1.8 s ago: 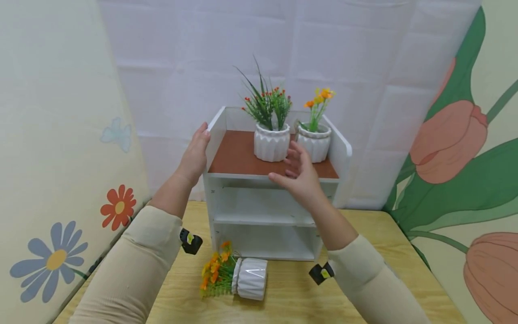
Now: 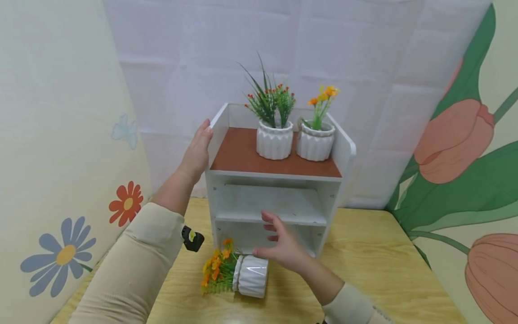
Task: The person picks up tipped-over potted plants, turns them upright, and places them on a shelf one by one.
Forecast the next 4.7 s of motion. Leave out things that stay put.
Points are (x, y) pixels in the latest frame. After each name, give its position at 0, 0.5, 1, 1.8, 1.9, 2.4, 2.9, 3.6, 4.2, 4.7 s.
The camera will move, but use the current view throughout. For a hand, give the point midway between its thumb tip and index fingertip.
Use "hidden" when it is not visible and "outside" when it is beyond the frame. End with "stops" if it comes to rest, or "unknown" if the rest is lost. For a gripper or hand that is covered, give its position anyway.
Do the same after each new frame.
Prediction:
white pot with bushy yellow and orange flowers: (238, 274) (238, 274) (238, 274) (237, 273) (237, 273) (238, 273) (240, 272) (250, 268) (257, 266) (267, 267)
right hand: (248, 230) (239, 251) (234, 262) (229, 268) (229, 269) (230, 273) (232, 272) (243, 267) (253, 269) (263, 268)

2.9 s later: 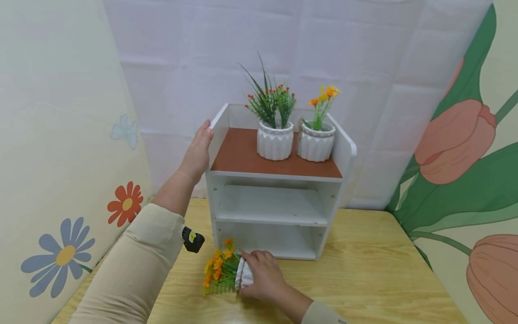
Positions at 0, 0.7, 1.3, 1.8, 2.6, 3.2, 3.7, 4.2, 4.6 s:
white pot with bushy yellow and orange flowers: (240, 273) (250, 268) (257, 267) (267, 268) (277, 270) (278, 271) (278, 271) (277, 273) (275, 275)
right hand: (233, 272) (243, 268) (253, 269) (264, 269) (274, 272) (275, 273) (274, 272) (273, 275) (273, 276)

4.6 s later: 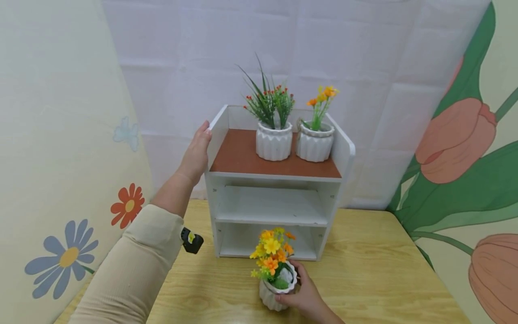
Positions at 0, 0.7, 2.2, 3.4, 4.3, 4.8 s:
white pot with bushy yellow and orange flowers: (275, 275) (274, 270) (258, 182) (233, 139) (230, 134) (230, 132)
right hand: (273, 276) (271, 271) (256, 187) (229, 141) (224, 136) (225, 134)

